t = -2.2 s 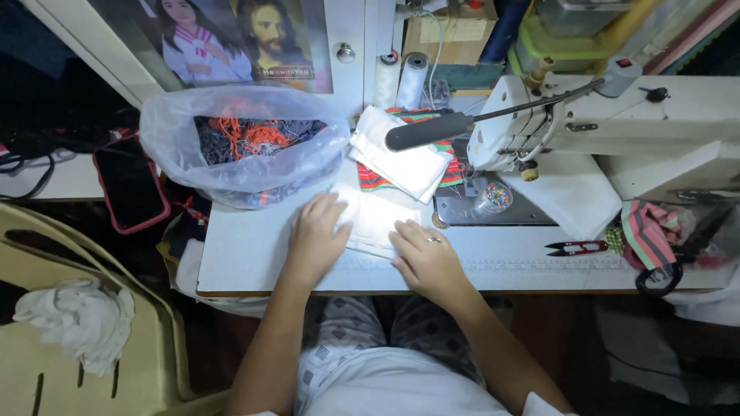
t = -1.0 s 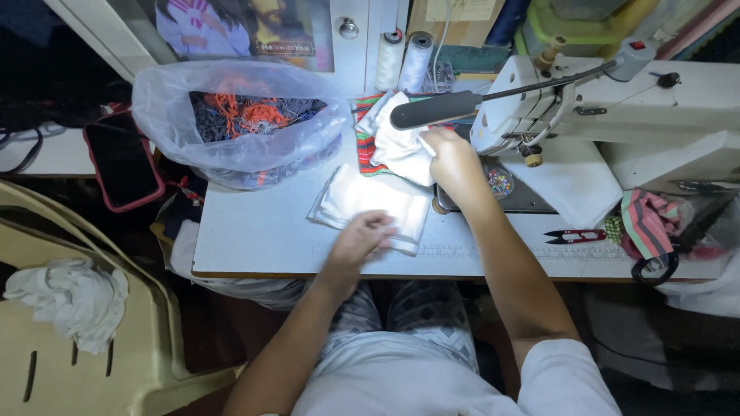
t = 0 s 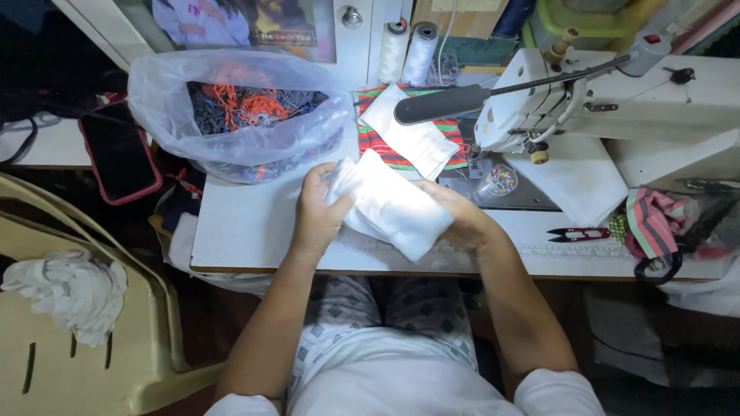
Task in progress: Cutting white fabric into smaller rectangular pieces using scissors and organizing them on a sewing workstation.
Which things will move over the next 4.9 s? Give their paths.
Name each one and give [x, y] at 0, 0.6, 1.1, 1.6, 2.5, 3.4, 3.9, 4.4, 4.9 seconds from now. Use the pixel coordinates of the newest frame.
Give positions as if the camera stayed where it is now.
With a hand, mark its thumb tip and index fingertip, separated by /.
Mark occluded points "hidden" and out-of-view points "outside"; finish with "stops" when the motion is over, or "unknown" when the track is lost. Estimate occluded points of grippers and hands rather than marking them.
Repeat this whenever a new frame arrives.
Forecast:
white fabric piece: [391, 205] [379, 211] [421, 240] stops
white fabric piece: [408, 133] [408, 133] [403, 130] [407, 152] [423, 215] [380, 204] [404, 214] [341, 225] [304, 231]
left hand: [349, 198]/[332, 167] [344, 197]/[342, 173] [388, 129]/[378, 102] [409, 143]/[412, 124] [407, 201]/[405, 180] [360, 224]/[364, 224] [367, 209]/[373, 206] [323, 204]/[324, 190] [269, 211]/[277, 192]
right hand: [420, 200]/[401, 188] [401, 182]/[394, 173] [418, 118]/[418, 113] [436, 137]/[435, 134] [468, 204]/[465, 207] [412, 189]/[403, 175] [454, 189]/[452, 188] [521, 182]/[519, 181] [422, 253]/[415, 231]

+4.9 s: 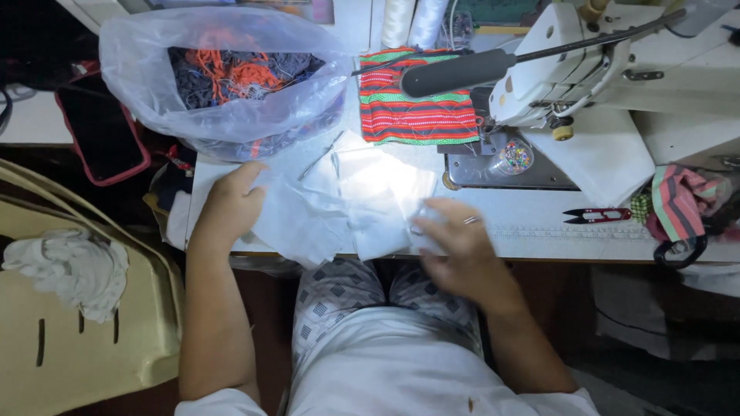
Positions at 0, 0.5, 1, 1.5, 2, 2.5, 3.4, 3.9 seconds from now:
white fabric piece: [376, 202] [394, 170] [410, 159] [382, 193] [388, 212] [392, 198] [340, 250] [291, 211]
white fabric piece: [298, 214] [283, 212] [260, 207] [260, 207] [260, 207] [260, 207] [260, 207] hidden
left hand: [260, 193]/[268, 172] [236, 185]/[226, 160] [356, 234]/[349, 215] [373, 190]/[374, 193] [380, 201]/[375, 169] [388, 215]/[372, 157] [290, 249]/[360, 213] [278, 186]/[284, 167]
right hand: [425, 239]/[417, 216] [444, 170]/[435, 162] [449, 142]/[436, 142] [409, 168]/[418, 135] [490, 167]/[489, 169] [479, 178]/[480, 168] [483, 185]/[490, 187] [521, 160]/[531, 156]

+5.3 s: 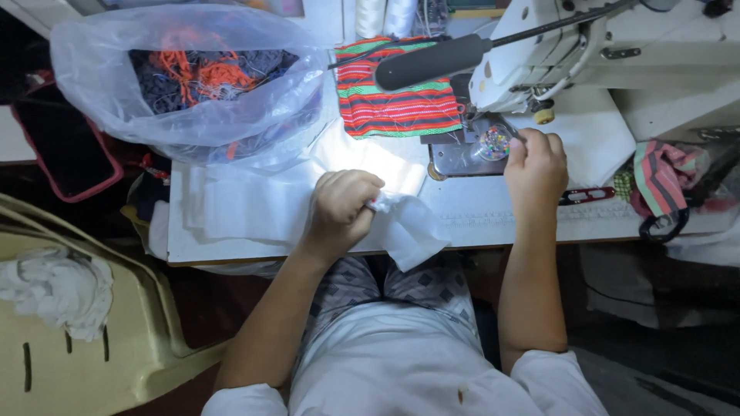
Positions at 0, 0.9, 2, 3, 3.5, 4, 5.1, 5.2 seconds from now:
stack of white fabric pieces: [372, 164] [372, 164] [372, 164] [520, 210] [405, 181] [479, 245] [732, 177] outside
white fabric piece: [405, 228] [393, 218] [255, 209] [330, 221] [371, 218] [477, 251] [713, 177] [721, 171]
left hand: [374, 196]/[375, 203] [381, 203]/[381, 223] [221, 197]/[196, 200] [324, 196]/[317, 177] [376, 196]/[349, 171] [409, 248]/[454, 230] [479, 201]/[481, 172] [460, 195]/[461, 168]
right hand: [515, 145]/[520, 140] [401, 221]/[397, 223] [506, 143]/[506, 141] [532, 181]/[538, 154] [377, 204]/[363, 177] [431, 254]/[426, 214] [720, 174]/outside [729, 175]/outside

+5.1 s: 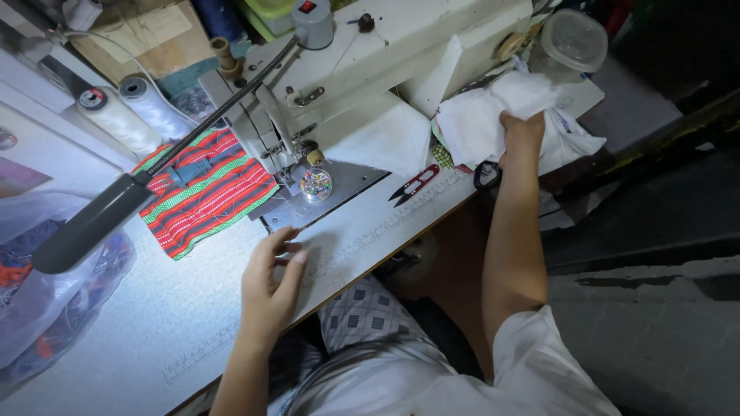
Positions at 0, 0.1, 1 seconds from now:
stack of white fabric pieces: [495, 116] [496, 109] [378, 126]
white fabric piece: [495, 116] [496, 109] [378, 126]
left hand: [303, 253]/[293, 226] [284, 258]/[275, 232] [224, 268]/[213, 250]
right hand: [505, 106]/[541, 105] [510, 105]/[537, 87] [387, 94]/[380, 81]

